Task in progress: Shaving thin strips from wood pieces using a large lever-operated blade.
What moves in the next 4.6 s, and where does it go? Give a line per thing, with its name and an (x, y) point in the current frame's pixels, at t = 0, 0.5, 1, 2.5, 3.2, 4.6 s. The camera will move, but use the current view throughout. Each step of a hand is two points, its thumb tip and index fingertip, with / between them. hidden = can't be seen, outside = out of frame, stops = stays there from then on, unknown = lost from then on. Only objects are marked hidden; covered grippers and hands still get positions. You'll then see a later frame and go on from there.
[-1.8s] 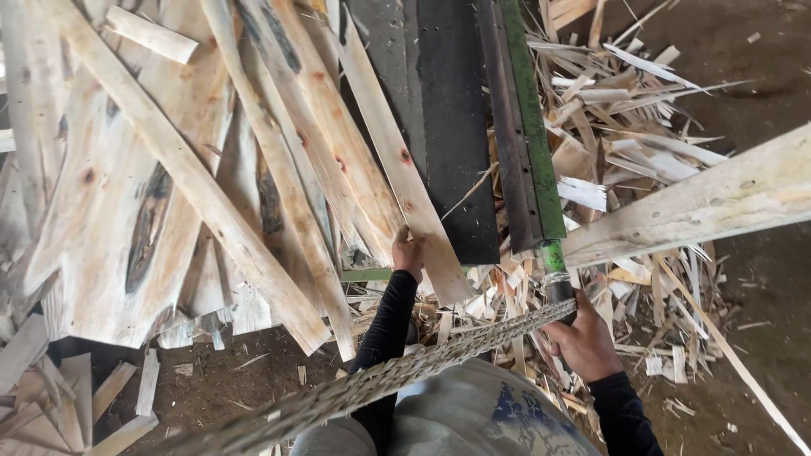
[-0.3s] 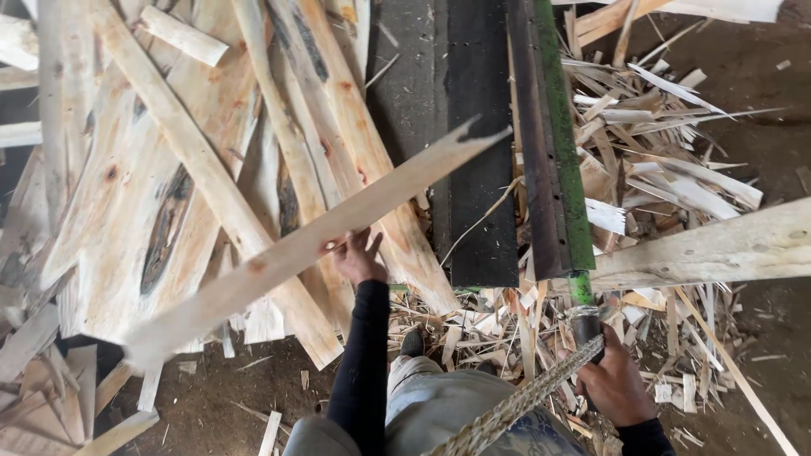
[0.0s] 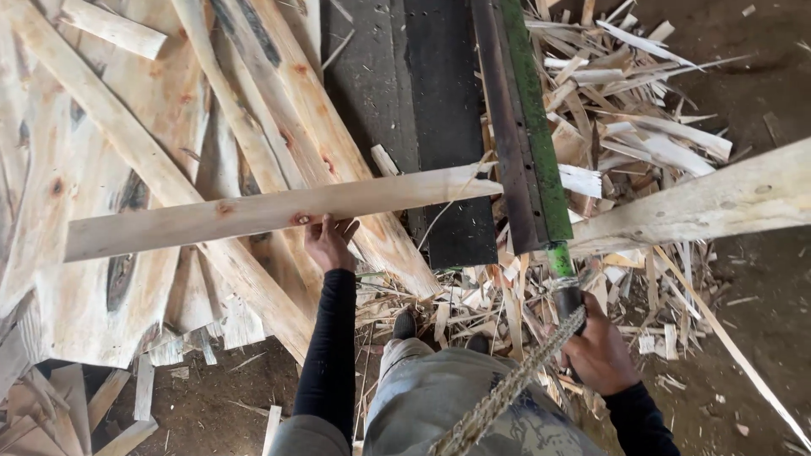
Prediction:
short pale wood strip with red knots: (281, 210) (308, 186) (310, 196) (158, 204) stops
long orange-streaked wood strip: (323, 120) (323, 120) (323, 120) (331, 145) (328, 154) (330, 114)
green lever blade with handle: (528, 139) (534, 137) (502, 156) (525, 146) (537, 124) (537, 124)
left hand: (323, 214)/(327, 214) (344, 192)/(346, 189) (348, 196)/(346, 193) (416, 252)/(413, 222) (410, 282)/(410, 290) (393, 284)/(393, 282)
right hand: (546, 334)/(557, 311) (564, 327)/(571, 313) (521, 320)/(531, 305) (571, 314)/(556, 294) (446, 227)/(444, 215) (459, 324)/(463, 311)

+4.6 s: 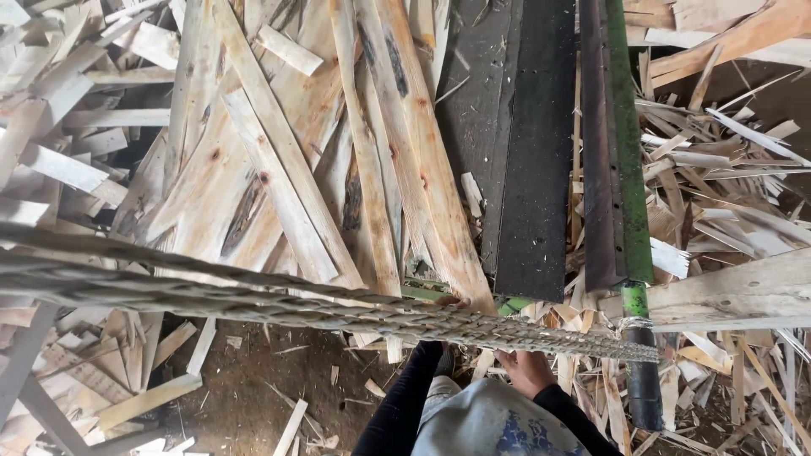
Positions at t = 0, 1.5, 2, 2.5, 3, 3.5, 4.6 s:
long orange-streaked wood strip: (424, 133) (487, 147) (511, 165) (475, 178) (459, 173) (477, 194) (471, 180)
left hand: (442, 301)/(442, 300) (473, 260)/(471, 251) (490, 288)/(481, 263) (416, 315)/(415, 289) (426, 240)/(420, 243) (417, 293)/(414, 295) (447, 223)/(442, 224)
right hand: (498, 353)/(505, 342) (473, 366)/(483, 377) (510, 355)/(505, 335) (468, 286)/(472, 274) (417, 344)/(423, 346) (482, 227)/(481, 234) (537, 386)/(547, 394)

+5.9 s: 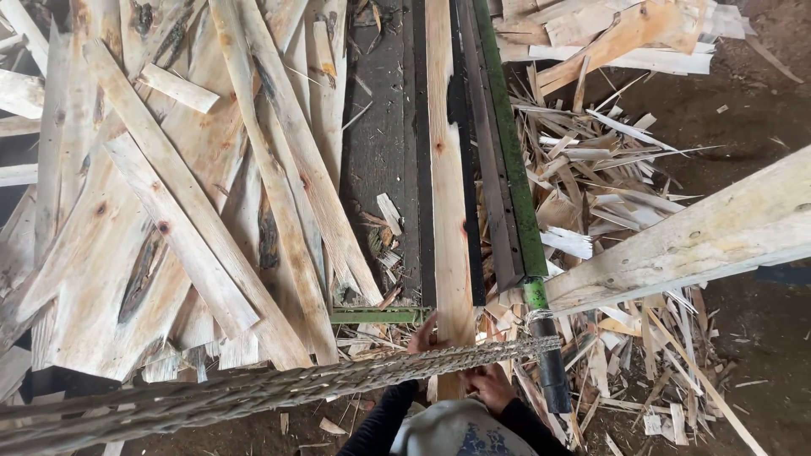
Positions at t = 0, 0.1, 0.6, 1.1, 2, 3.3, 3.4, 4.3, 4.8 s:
long orange-streaked wood strip: (447, 184) (449, 179) (451, 156) (445, 156) (444, 145) (440, 141) (434, 142) (434, 118) (394, 161)
green lever blade with handle: (504, 171) (504, 171) (499, 159) (494, 162) (490, 168) (483, 187) (481, 186) (492, 149) (488, 170)
left hand: (451, 343)/(433, 313) (448, 343)/(433, 309) (460, 325)/(446, 286) (454, 311)/(441, 276) (454, 278)/(441, 243) (455, 267)/(437, 240) (445, 270)/(431, 245) (416, 289)/(429, 279) (395, 274)/(413, 268)
right hand: (471, 385)/(461, 374) (471, 388)/(470, 381) (543, 337)/(531, 317) (524, 356)/(543, 290) (519, 352)/(528, 303) (506, 354)/(505, 323) (506, 355)/(516, 317) (513, 349)/(523, 322) (518, 353)/(528, 328)

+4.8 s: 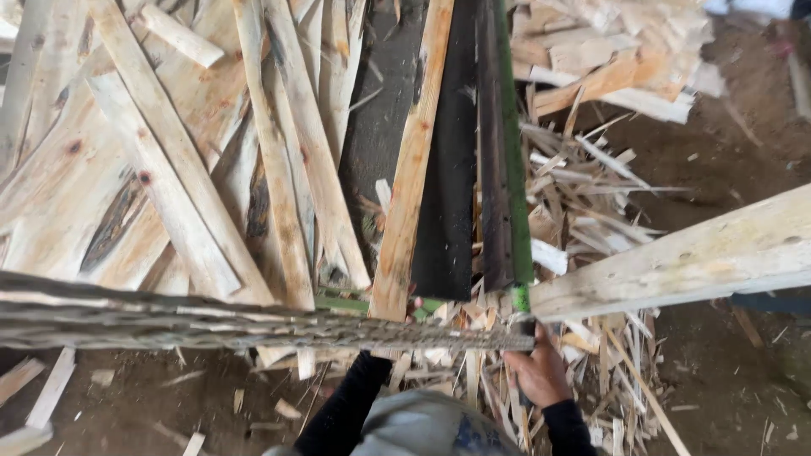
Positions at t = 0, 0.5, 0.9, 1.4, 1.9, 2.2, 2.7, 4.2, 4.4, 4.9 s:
long orange-streaked wood strip: (413, 146) (420, 155) (430, 144) (285, 149) (270, 202) (272, 206) (234, 210) (155, 164) (154, 152) (167, 150)
long wood strip with a dark wavy edge: (310, 127) (310, 127) (310, 127) (310, 127) (310, 127) (310, 127) (310, 127) (310, 127) (310, 127) (293, 89)
green lever blade with handle: (504, 171) (507, 184) (515, 175) (515, 168) (510, 165) (513, 159) (498, 175) (498, 155) stops
left hand: (395, 258)/(412, 256) (393, 226)/(410, 239) (442, 215)/(440, 214) (412, 199)/(411, 199) (425, 216)/(425, 215) (429, 220)/(429, 220) (423, 245)/(429, 247) (204, 289)/(174, 273) (287, 292)/(266, 268) (348, 254)/(319, 231)
right hand: (508, 351)/(520, 329) (511, 343)/(522, 324) (516, 339)/(524, 318) (514, 338)/(525, 307) (515, 339)/(533, 321) (516, 338)/(529, 326) (505, 349)/(526, 335) (307, 338)/(298, 323) (337, 336)/(343, 329) (361, 344)/(365, 329)

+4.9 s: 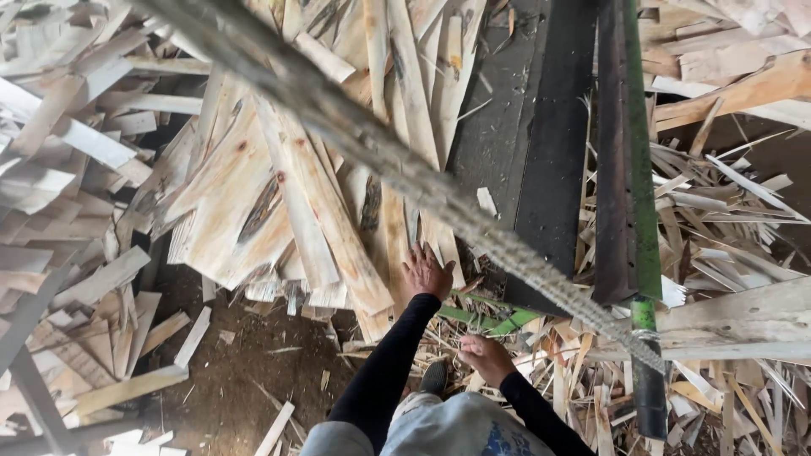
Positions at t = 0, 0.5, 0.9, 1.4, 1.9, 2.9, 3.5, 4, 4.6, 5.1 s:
long wood strip with a dark wavy edge: (417, 114) (420, 126) (430, 111) (463, 147) (470, 145) (521, 168) (519, 176) (392, 147) (364, 218) (375, 226)
green lever blade with handle: (625, 171) (625, 171) (625, 171) (625, 171) (625, 171) (625, 171) (625, 171) (625, 171) (615, 190) (647, 164)
narrow dark bark piece: hidden hidden hidden hidden hidden (560, 117) (477, 262) (554, 358) hidden hidden
left hand: (452, 264)/(426, 241) (446, 239)/(420, 227) (451, 245)/(447, 234) (467, 248)/(462, 238) (487, 227)/(475, 213) (494, 301)/(492, 285) (500, 289)/(495, 287) (440, 184)/(431, 178) (436, 222)/(418, 221) (441, 230)/(426, 230)
right hand: (460, 353)/(463, 339) (488, 357)/(481, 350) (494, 319)/(502, 298) (502, 325)/(498, 309) (516, 357)/(513, 348) (557, 165)/(559, 153) (515, 272)/(520, 268) (587, 382)/(591, 365) (615, 380)/(627, 351) (648, 377)/(664, 333)

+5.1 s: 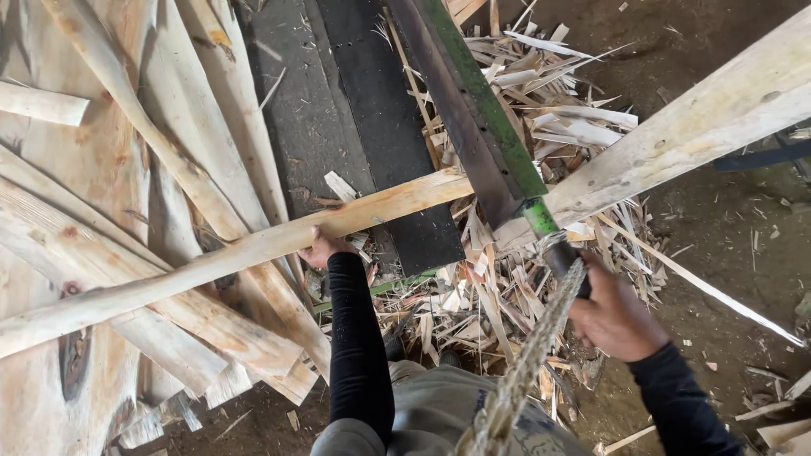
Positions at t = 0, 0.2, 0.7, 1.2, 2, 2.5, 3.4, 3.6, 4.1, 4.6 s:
long wood strip with a dark wavy edge: (241, 253) (241, 241) (199, 261) (271, 232) (263, 281) (324, 255) (332, 244) (342, 223) (372, 209) (366, 195)
green lever blade with handle: (475, 114) (458, 146) (445, 143) (465, 144) (483, 151) stops
left hand: (314, 225)/(300, 231) (319, 217)/(305, 222) (314, 243)/(297, 244) (363, 314)/(357, 307) (318, 366)/(298, 349) (340, 448)/(326, 430) (352, 340)/(343, 323) (370, 348)/(363, 328) (384, 361)/(377, 336) (403, 390)/(386, 357)
right hand: (557, 299)/(554, 250) (510, 306)/(522, 276) (523, 304)/(527, 291) (531, 294)/(534, 291) (436, 333)/(423, 316) (335, 235)/(338, 186) (395, 268)/(392, 247) (390, 239)/(378, 223) (388, 200)/(392, 213) (521, 281)/(500, 277)

